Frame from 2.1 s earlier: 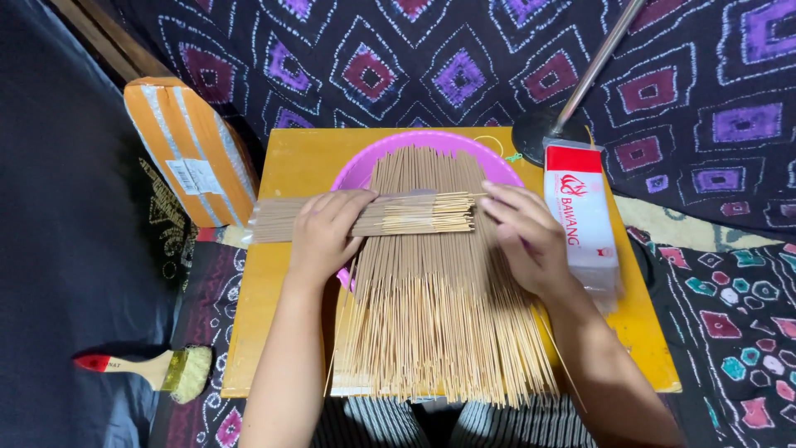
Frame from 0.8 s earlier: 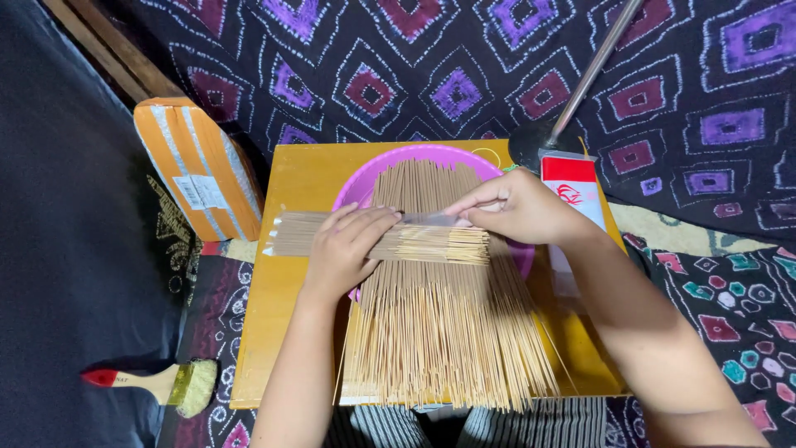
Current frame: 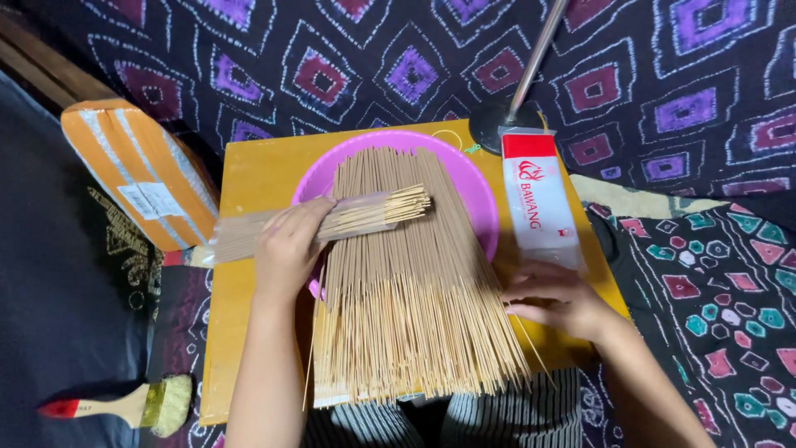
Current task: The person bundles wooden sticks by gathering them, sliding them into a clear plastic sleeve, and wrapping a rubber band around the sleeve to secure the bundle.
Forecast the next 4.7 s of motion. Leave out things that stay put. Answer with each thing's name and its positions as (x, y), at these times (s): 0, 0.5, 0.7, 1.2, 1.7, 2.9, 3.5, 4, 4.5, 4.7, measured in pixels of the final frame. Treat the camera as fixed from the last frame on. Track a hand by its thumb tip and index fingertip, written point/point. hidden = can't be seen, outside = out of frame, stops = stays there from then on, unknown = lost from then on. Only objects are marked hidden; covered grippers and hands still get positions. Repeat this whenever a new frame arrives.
bundle of sticks in clear plastic sleeve: (321, 223) (320, 222) (320, 223) (318, 225) (321, 225) (325, 225) (329, 226) (349, 243) stops
single wooden incense stick: hidden (558, 242) (664, 194) (590, 165) (575, 178) (460, 202) hidden hidden hidden hidden
left hand: (328, 230)/(333, 201) (339, 232)/(336, 198) (333, 226)/(334, 200) (338, 231)/(329, 202) (341, 234)/(332, 202) (347, 234)/(344, 208) (354, 235)/(352, 213) (381, 258)/(376, 225) (361, 238)/(366, 227) (361, 235)/(364, 234)
right hand: (512, 310)/(499, 296) (556, 251)/(556, 244) (671, 192)/(689, 190) (637, 152)/(753, 149) (634, 164)/(739, 150) (517, 186)/(645, 168) (453, 232)/(457, 191) (433, 255)/(422, 250) (434, 255)/(430, 253) (434, 252)/(430, 251)

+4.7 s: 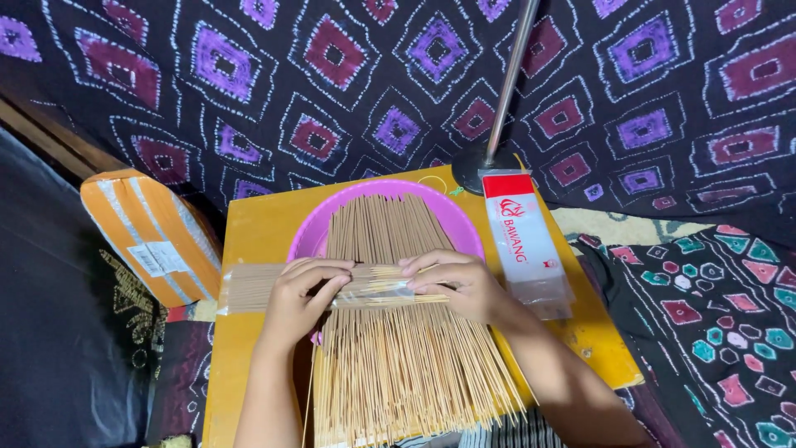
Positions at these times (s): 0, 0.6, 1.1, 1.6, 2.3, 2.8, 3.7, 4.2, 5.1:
bundle of sticks in clear plastic sleeve: (336, 285) (331, 280) (322, 276) stops
single wooden incense stick: hidden hidden hidden hidden hidden (549, 203) (524, 203) (441, 231) hidden
left hand: (346, 278)/(349, 276) (329, 264)/(327, 266) (311, 257)/(311, 261) (310, 257)/(311, 261) (312, 257)/(312, 261) (316, 258)/(314, 262) stops
right hand: (414, 288)/(409, 288) (419, 282)/(407, 270) (478, 284)/(461, 289) (483, 303)/(471, 308) (484, 321)/(478, 322) (551, 207)/(559, 206) (567, 194)/(610, 168) (485, 217)/(578, 186) (435, 249)/(422, 229)

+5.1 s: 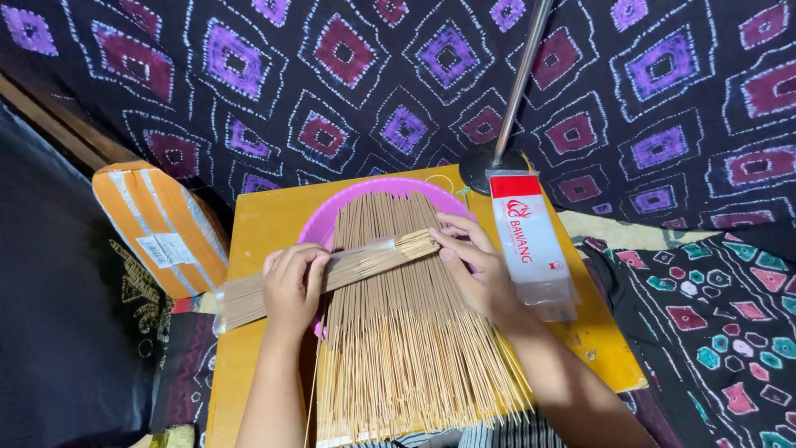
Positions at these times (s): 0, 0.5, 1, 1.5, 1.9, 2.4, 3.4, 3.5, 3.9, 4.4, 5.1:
single wooden incense stick: hidden hidden (515, 342) (515, 342) (526, 342) (544, 341) (641, 201) (600, 184) (575, 181) (542, 203) (426, 225)
right hand: (442, 249)/(429, 229) (487, 310)/(469, 319) (497, 248)/(494, 244) (516, 365)/(537, 366) (532, 347)/(541, 357) (554, 351)/(557, 356) (724, 205)/(713, 189) (695, 186)/(681, 176) (650, 182)/(633, 184) (642, 186)/(628, 188) (518, 196)/(507, 191)

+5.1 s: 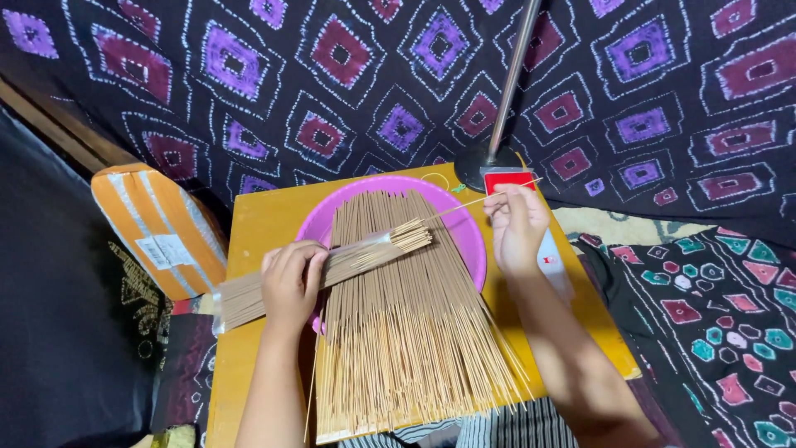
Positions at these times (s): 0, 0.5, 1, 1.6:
single wooden incense stick: (420, 221) (387, 243) (345, 255) hidden
right hand: (511, 192)/(500, 187) (475, 201)/(508, 172) (442, 229)/(445, 183) (492, 274)/(490, 273)

